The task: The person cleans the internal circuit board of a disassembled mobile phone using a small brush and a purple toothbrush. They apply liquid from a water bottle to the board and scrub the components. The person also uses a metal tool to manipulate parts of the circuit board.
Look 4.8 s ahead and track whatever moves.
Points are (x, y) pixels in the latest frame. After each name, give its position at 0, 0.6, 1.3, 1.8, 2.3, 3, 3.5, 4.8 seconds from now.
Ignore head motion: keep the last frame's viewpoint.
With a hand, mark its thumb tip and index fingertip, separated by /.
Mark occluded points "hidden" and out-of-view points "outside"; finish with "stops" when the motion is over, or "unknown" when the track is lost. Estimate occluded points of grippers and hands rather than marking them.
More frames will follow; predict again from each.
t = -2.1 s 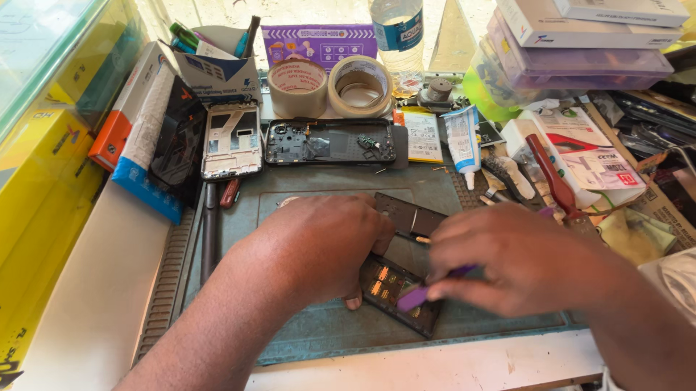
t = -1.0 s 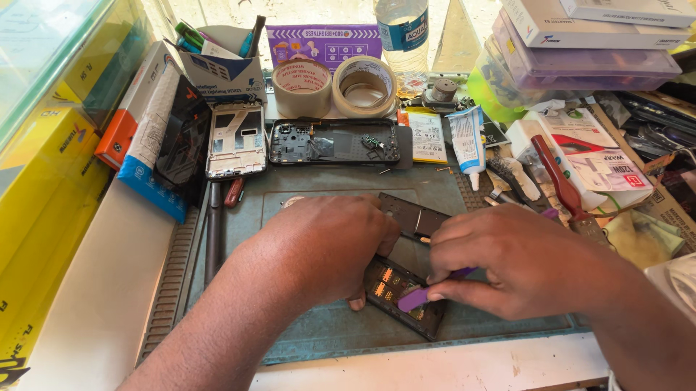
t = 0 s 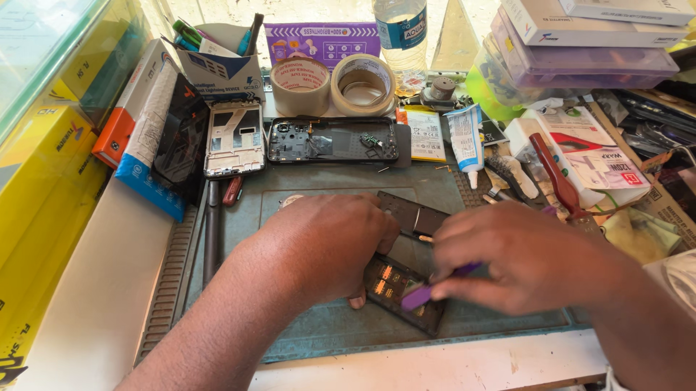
purple toothbrush: (465, 268) (470, 270) (467, 270) (470, 261) (471, 267) (473, 276) (471, 275) (473, 253)

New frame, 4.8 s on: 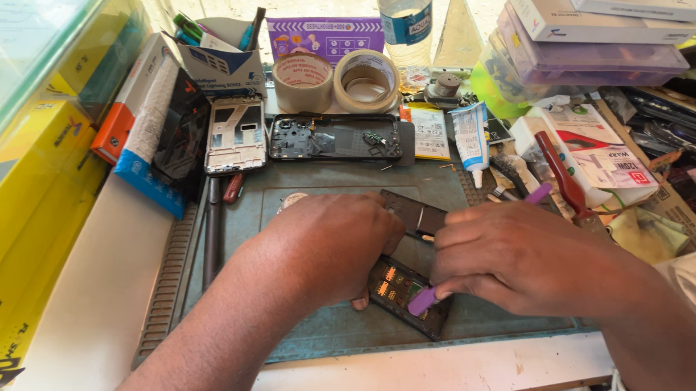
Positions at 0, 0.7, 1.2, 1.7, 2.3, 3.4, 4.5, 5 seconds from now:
purple toothbrush: (476, 252) (484, 241) (487, 240) (484, 245) (463, 244) (469, 240) (486, 264) (491, 229)
black phone with exposed circuit board: (400, 292) (400, 292) (400, 290) (400, 291) (401, 292) (404, 292) (401, 291) (408, 277)
left hand: (352, 305)/(381, 254) (352, 305)/(381, 254) (354, 306)/(382, 254) (352, 307)/(384, 251) (353, 308)/(380, 258) (357, 308)/(379, 260) (352, 305)/(377, 254) (367, 294)/(399, 228)
right hand: (457, 291)/(454, 281) (450, 291)/(453, 281) (452, 291)/(453, 278) (451, 295)/(456, 283) (424, 277)/(425, 262) (430, 277)/(433, 262) (462, 291)/(459, 286) (469, 264)/(457, 256)

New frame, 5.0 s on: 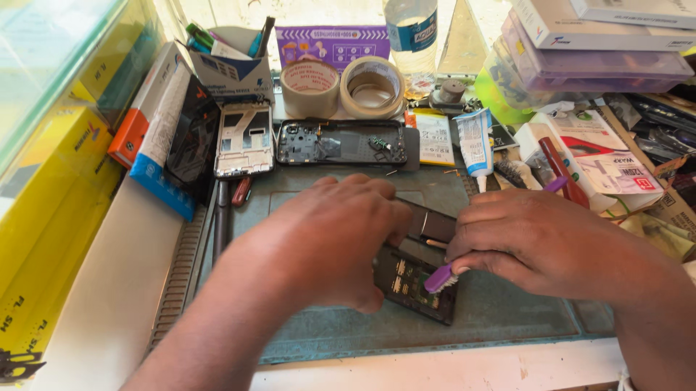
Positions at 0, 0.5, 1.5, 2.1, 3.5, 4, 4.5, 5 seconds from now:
purple toothbrush: (492, 236) (462, 259) (463, 254) (475, 266) (478, 274) (479, 265) stops
black phone with exposed circuit board: (410, 282) (372, 243) (374, 269) (375, 270) (385, 277) stops
left hand: (369, 298)/(401, 234) (346, 270)/(371, 221) (341, 296)/(367, 239) (347, 298)/(364, 243) (348, 303)/(369, 245) stops
right hand: (470, 270)/(459, 262) (432, 273)/(433, 261) (431, 266)/(437, 252) (446, 293)/(453, 282) (447, 304)/(453, 286) (446, 293)/(455, 278) stops

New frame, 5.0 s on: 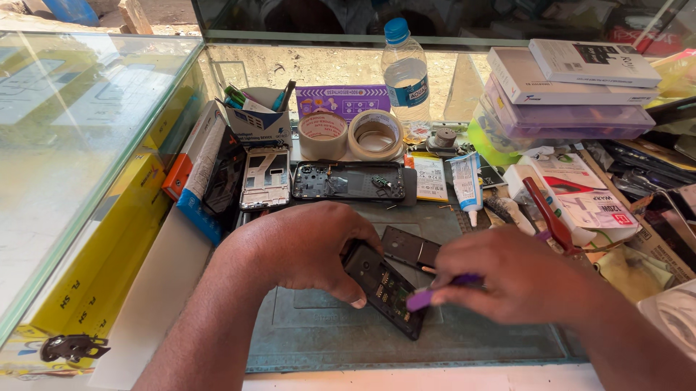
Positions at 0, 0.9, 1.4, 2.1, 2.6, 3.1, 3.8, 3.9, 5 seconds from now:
purple toothbrush: (470, 278) (468, 273) (468, 276) (460, 254) (443, 262) (457, 250) (480, 241) (474, 249) (451, 272)
black phone with exposed circuit board: (384, 289) (384, 285) (384, 285) (386, 269) (385, 268) (388, 269) (394, 285) (392, 283) (391, 290)
left hand: (349, 311)/(372, 263) (356, 308)/(374, 260) (357, 306)/(374, 259) (362, 289)/(378, 246) (355, 290)/(381, 243) (356, 293)/(376, 244) (362, 313)/(365, 261) (357, 311)/(362, 259) (351, 321)/(362, 264)
right hand: (438, 305)/(445, 289) (439, 299)/(444, 285) (441, 298)/(444, 286) (431, 272)/(434, 258) (412, 271)/(420, 258) (424, 266)/(431, 252) (451, 267)/(447, 251) (446, 272)/(443, 258) (425, 286)/(421, 274)

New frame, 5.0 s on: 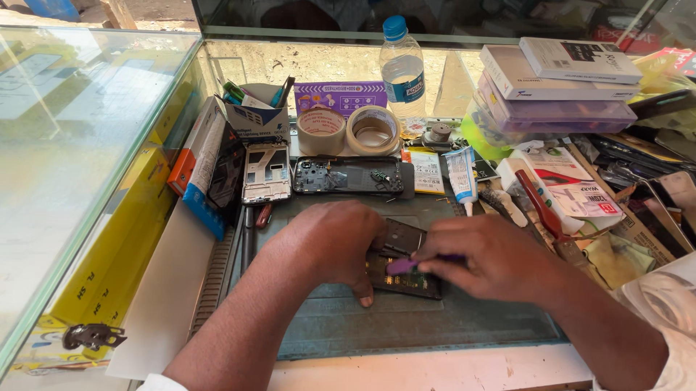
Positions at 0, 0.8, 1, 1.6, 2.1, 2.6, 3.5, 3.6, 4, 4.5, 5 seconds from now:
purple toothbrush: (452, 258) (453, 266) (453, 258) (480, 239) (475, 224) (475, 224) (459, 211) (460, 211) (450, 215) stops
black phone with exposed circuit board: (396, 276) (397, 275) (395, 274) (396, 275) (398, 273) (396, 271) (400, 279) (401, 279) (402, 279) (406, 275) (410, 263)
left hand: (358, 306)/(367, 253) (359, 306)/(365, 254) (359, 308)/(369, 253) (359, 305)/(368, 251) (361, 297)/(373, 252) (361, 296)/(372, 253) (363, 314)/(369, 259) (363, 316)/(368, 260) (370, 309)/(372, 259) (362, 300)/(381, 247) (369, 271)/(403, 230)
right hand: (428, 272)/(423, 261) (421, 276)/(422, 265) (425, 273)/(423, 263) (453, 266)/(442, 256) (463, 264)/(441, 254) (456, 261)/(442, 254) (461, 225)/(453, 202) (462, 226)/(457, 206) (447, 257)/(420, 224) (448, 254)/(424, 223) (439, 268)/(426, 247)

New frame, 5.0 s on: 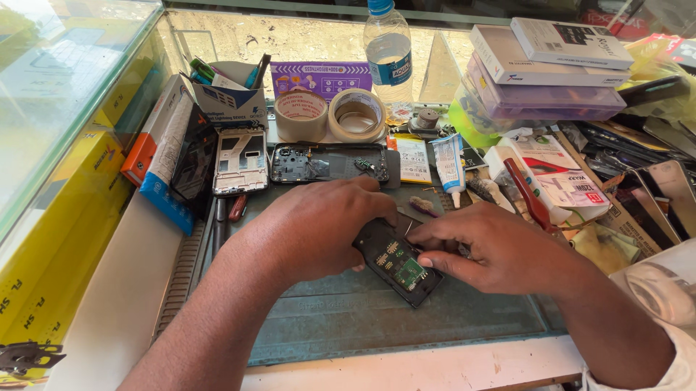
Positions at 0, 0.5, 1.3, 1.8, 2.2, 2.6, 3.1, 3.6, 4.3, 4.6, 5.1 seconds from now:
black phone with exposed circuit board: (396, 262) (387, 275) (388, 284) (390, 282) (391, 281) (389, 281) (387, 282) stops
small metal blade: (485, 280) (485, 280) (485, 280) (485, 280) (486, 268) (471, 228) (430, 231) (394, 277) (404, 283) (397, 277) (409, 286)
left hand: (351, 271)/(388, 226) (353, 293)/(365, 243) (347, 305)/(360, 248) (344, 299)/(369, 240) (344, 298)/(370, 242) (343, 302)/(363, 245) (340, 302)/(359, 246) (335, 303)/(352, 251) (335, 298)/(363, 248) stops
right hand: (426, 266)/(412, 243) (435, 252)/(429, 241) (467, 262)/(479, 253) (470, 261)/(481, 252) (476, 261)/(483, 252) (468, 240)/(472, 227) (445, 255)/(443, 238) (421, 282)/(407, 274) (421, 286)/(414, 275) (419, 284)/(411, 274) (428, 292)/(422, 280)

